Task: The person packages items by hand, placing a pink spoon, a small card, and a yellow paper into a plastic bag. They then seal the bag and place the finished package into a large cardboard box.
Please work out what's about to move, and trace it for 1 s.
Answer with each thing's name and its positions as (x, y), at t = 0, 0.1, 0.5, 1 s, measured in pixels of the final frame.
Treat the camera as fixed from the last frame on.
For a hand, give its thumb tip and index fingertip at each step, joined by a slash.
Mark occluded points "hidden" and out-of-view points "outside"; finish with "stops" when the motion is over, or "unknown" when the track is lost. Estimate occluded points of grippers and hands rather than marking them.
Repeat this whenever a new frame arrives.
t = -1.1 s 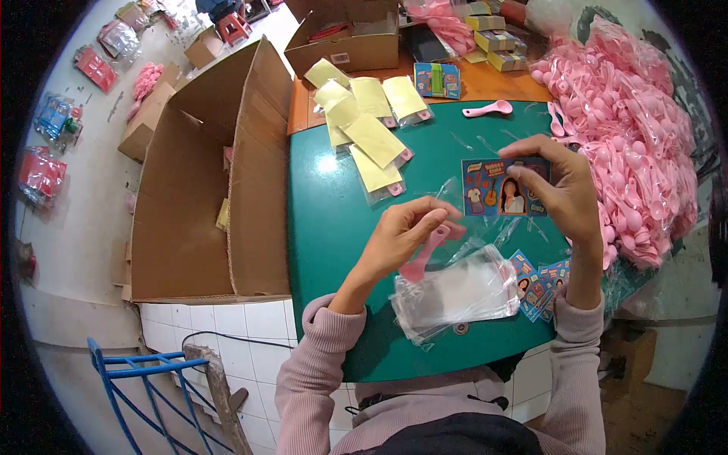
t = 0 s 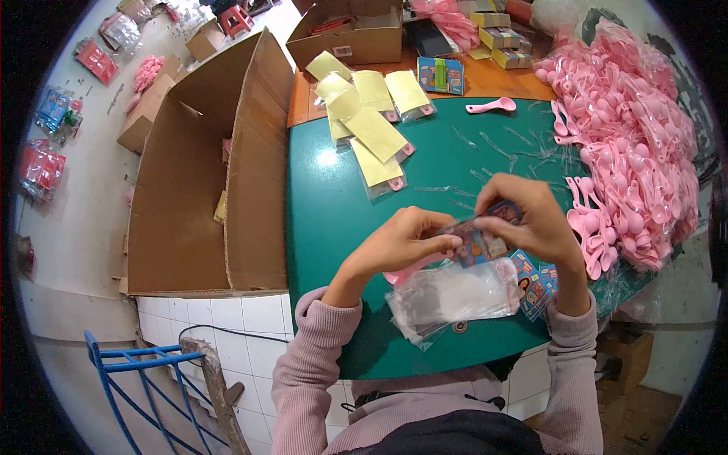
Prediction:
blue printed picture card: (482, 235) (478, 251) (459, 258) (453, 222)
clear plastic bag with pink spoon: (421, 262) (428, 269) (431, 271) (448, 236)
left hand: (459, 247)/(461, 239) (460, 249)/(467, 239) (464, 243)/(463, 192) (417, 238)/(414, 202)
right hand: (483, 223)/(488, 208) (473, 234)/(478, 217) (476, 248)/(467, 235) (483, 224)/(487, 222)

